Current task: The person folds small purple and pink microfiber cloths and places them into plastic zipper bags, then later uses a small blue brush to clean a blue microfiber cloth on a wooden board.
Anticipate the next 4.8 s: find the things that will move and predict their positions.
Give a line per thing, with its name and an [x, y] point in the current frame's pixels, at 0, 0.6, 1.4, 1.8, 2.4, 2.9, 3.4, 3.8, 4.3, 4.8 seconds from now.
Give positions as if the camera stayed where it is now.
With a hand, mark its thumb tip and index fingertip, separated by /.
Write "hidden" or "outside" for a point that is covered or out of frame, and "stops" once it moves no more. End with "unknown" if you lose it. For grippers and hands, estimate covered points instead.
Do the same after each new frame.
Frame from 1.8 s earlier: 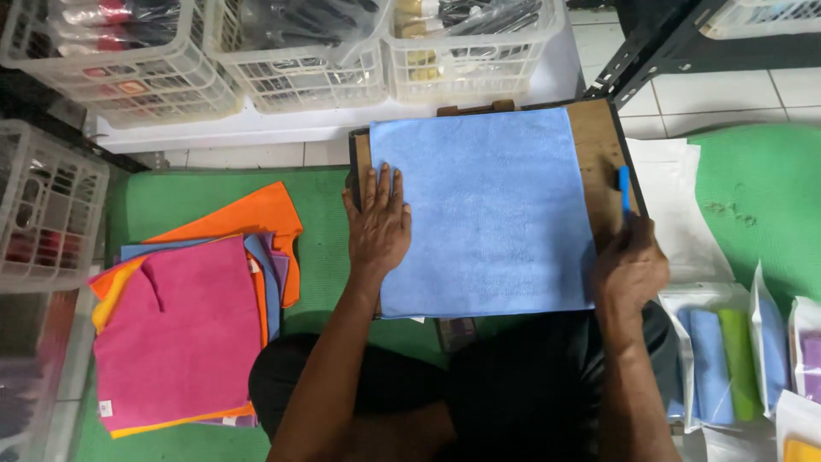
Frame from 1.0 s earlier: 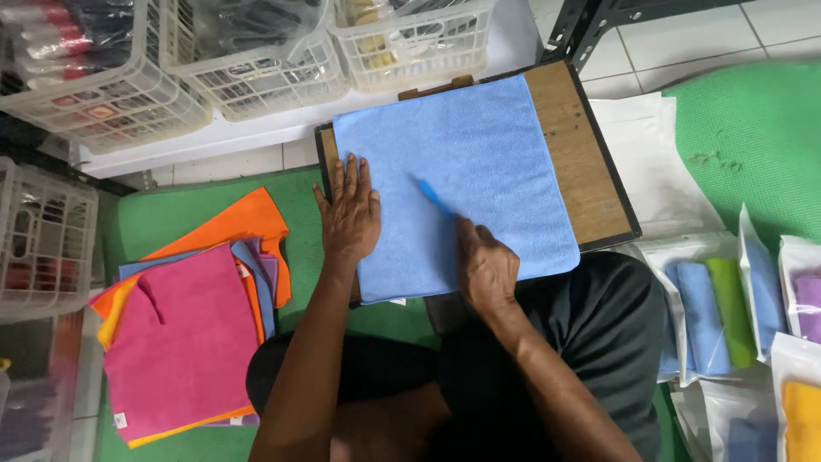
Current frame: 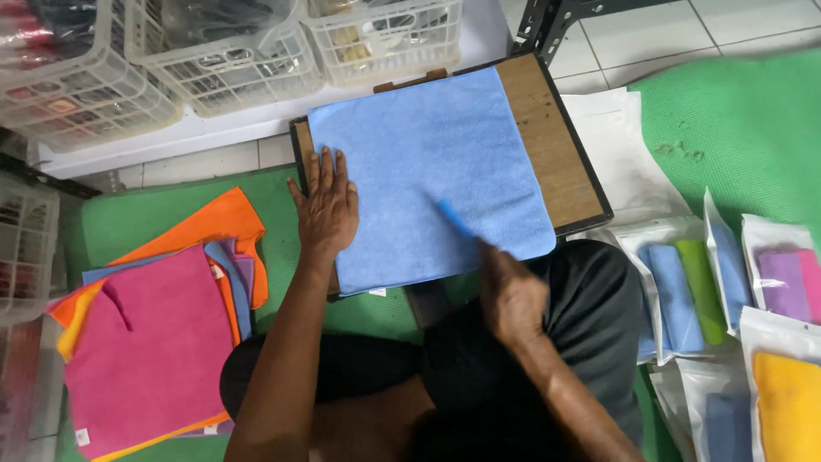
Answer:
small blue brush: [462, 225] [534, 184] [553, 113] [418, 222] [352, 211] [345, 164] [327, 79] [456, 217] [546, 211] [594, 209]
left hand: [352, 184]/[338, 152] [350, 179]/[340, 152] [337, 148]/[315, 119] [341, 218]/[329, 185] [336, 279]/[300, 260] [327, 273]/[296, 255] [331, 279]/[298, 260] [379, 210]/[356, 178] [424, 200]/[405, 162] [450, 135]/[448, 111]
right hand: [496, 262]/[492, 245] [548, 212]/[552, 202] [563, 148]/[559, 144] [447, 242]/[446, 232] [383, 204]/[368, 201] [376, 165]/[373, 173] [359, 94]/[355, 91] [481, 239]/[483, 225] [561, 246]/[561, 228] [596, 233]/[605, 234]

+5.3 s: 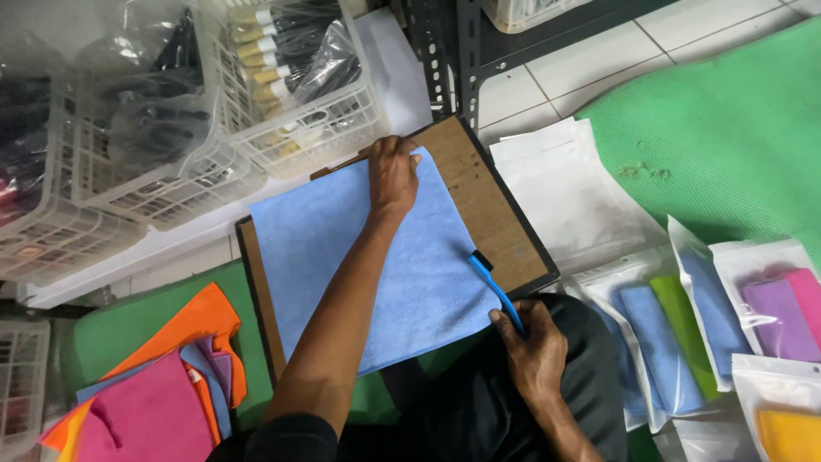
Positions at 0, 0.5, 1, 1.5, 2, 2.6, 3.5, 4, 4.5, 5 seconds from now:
light blue microfiber cloth: [372, 263] [372, 268] [338, 311] [403, 348] [363, 278] [375, 280] [360, 332] [402, 378] [394, 342] [368, 281]
small blue brush: [498, 291] [501, 271] [584, 241] [498, 113] [333, 199] [409, 198] [247, 329] [401, 224] [506, 221] [422, 139]
left hand: [416, 158]/[412, 145] [340, 162]/[329, 152] [47, 344]/outside [187, 290]/[159, 294] [255, 265]/[234, 244] [269, 273]/[248, 251] [271, 360]/[250, 310] [312, 398]/[310, 376] [215, 384]/[216, 376] [246, 234]/[240, 229]
right hand: [494, 312]/[512, 312] [491, 293]/[506, 287] [569, 281]/[577, 273] [487, 161]/[506, 161] [358, 229]/[350, 209] [434, 220]/[424, 203] [284, 370]/[279, 357] [441, 309]/[420, 283] [502, 272]/[503, 268] [420, 177]/[425, 167]

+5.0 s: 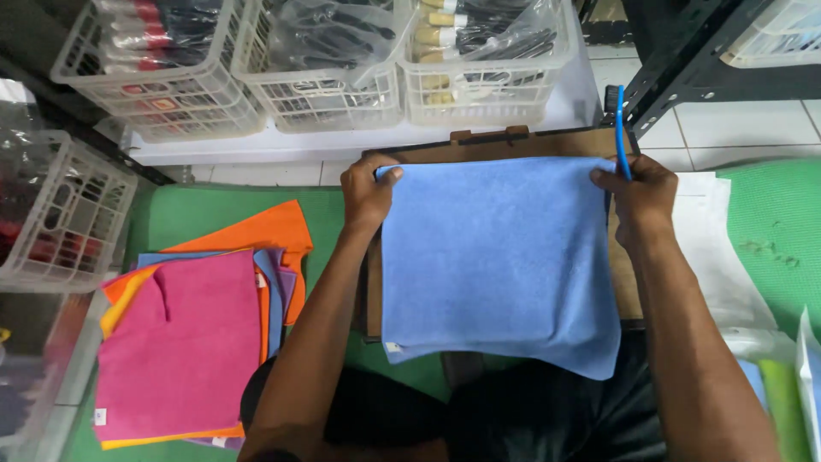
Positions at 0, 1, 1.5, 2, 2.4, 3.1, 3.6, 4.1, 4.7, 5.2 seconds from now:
small blue brush: [621, 139] [407, 193] [451, 179] [505, 178] [614, 195] [525, 208] [593, 229] [655, 237] [668, 240] [575, 153]
left hand: [398, 170]/[395, 163] [394, 210]/[380, 179] [398, 211]/[383, 179] [395, 205]/[383, 176] [392, 209]/[381, 180] [395, 209]/[384, 178] [404, 220]/[392, 187] [426, 234]/[410, 199] [421, 226]/[408, 195] [393, 160]/[395, 158]
right hand: [597, 176]/[610, 168] [433, 232]/[418, 204] [472, 220]/[468, 194] [518, 225]/[510, 203] [594, 234]/[590, 212] [538, 253]/[529, 229] [588, 267]/[589, 245] [638, 273]/[638, 263] [659, 271]/[671, 244] [581, 177]/[594, 178]

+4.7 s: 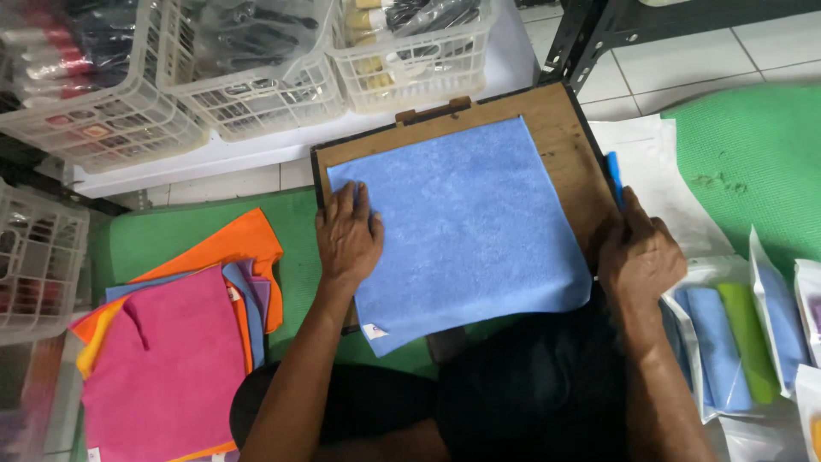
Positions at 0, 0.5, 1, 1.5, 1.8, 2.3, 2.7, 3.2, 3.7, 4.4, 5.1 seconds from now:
light blue microfiber cloth: [455, 228] [452, 220] [457, 195] stops
small blue brush: [616, 182] [526, 117] [417, 170] [584, 156] [482, 175] [459, 195] [445, 207] [470, 219] [569, 240] [418, 232] [573, 117]
left hand: [377, 208]/[359, 178] [338, 145]/[340, 142] [378, 196]/[365, 165] [385, 210]/[366, 176] [384, 209]/[366, 174] [383, 207]/[365, 172] [386, 208]/[370, 171] [419, 229]/[401, 192] [435, 247]/[413, 211] [398, 303]/[365, 268] [370, 310]/[369, 274]
right hand: [612, 214]/[619, 186] [529, 133]/[541, 132] [446, 200]/[431, 167] [578, 197]/[575, 175] [517, 216]/[518, 216] [502, 239]/[488, 215] [493, 253]/[481, 220] [527, 278]/[516, 239] [612, 296]/[608, 262] [428, 233]/[390, 223] [542, 149]/[547, 137]

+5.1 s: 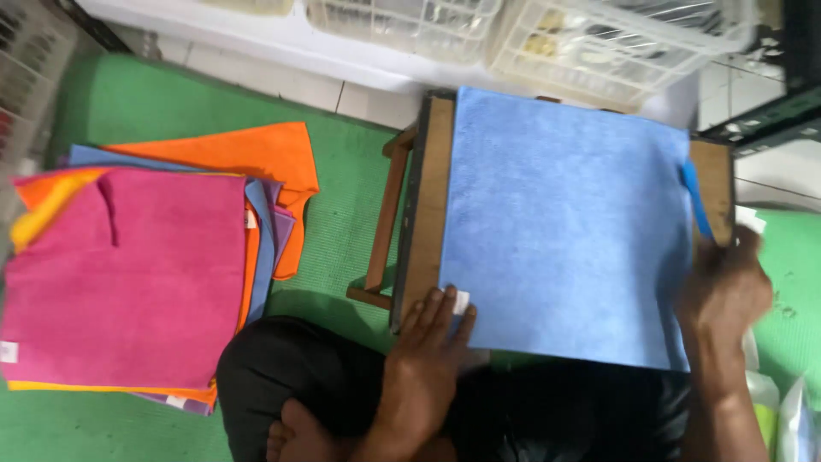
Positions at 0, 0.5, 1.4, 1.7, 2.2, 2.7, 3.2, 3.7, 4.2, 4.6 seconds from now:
light blue microfiber cloth: [571, 231] [578, 242] [603, 264] [592, 266] [574, 324] [561, 321] [563, 298] [567, 299] [568, 308] [602, 341]
small blue brush: [698, 203] [710, 268] [714, 281] stops
left hand: [452, 347]/[469, 307] [455, 348]/[477, 329] [525, 420]/[552, 364] [476, 266]/[509, 240] [423, 363]/[449, 352] [491, 341]/[486, 328] [502, 210]/[510, 206] [500, 211]/[505, 194] [498, 226]/[493, 208] [499, 281]/[509, 239]
right hand: [702, 240]/[716, 230] [736, 325]/[753, 319] [586, 421]/[588, 392] [637, 441]/[638, 418] [678, 444]/[666, 430] [657, 419]/[649, 407] [685, 312]/[701, 305] [690, 311]/[705, 272] [705, 314]/[718, 301] [753, 369]/[778, 336]

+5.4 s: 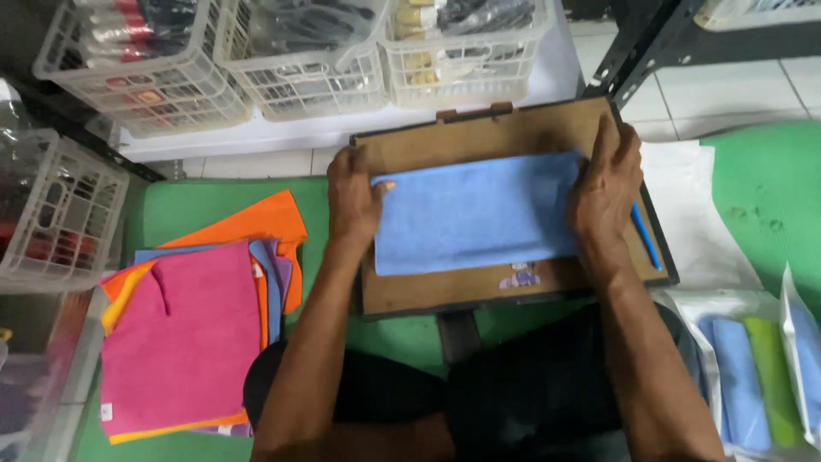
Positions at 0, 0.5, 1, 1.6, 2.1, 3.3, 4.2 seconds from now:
light blue microfiber cloth: [477, 213] [462, 219] [462, 219] [462, 219] [462, 219] [405, 203] [401, 217]
small blue brush: [643, 234] [643, 234] [604, 181] [617, 204] [635, 221] [541, 224] [541, 224]
left hand: [394, 192]/[378, 161] [425, 241]/[406, 204] [400, 233]/[386, 210] [404, 236]/[392, 203] [404, 236]/[390, 204] [382, 211]/[394, 208] [366, 217]/[357, 194]
right hand: [586, 173]/[599, 129] [531, 233]/[549, 193] [587, 221]/[585, 216] [596, 247]/[587, 213] [640, 267]/[638, 237] [405, 247]/[398, 219] [429, 265]/[413, 230]

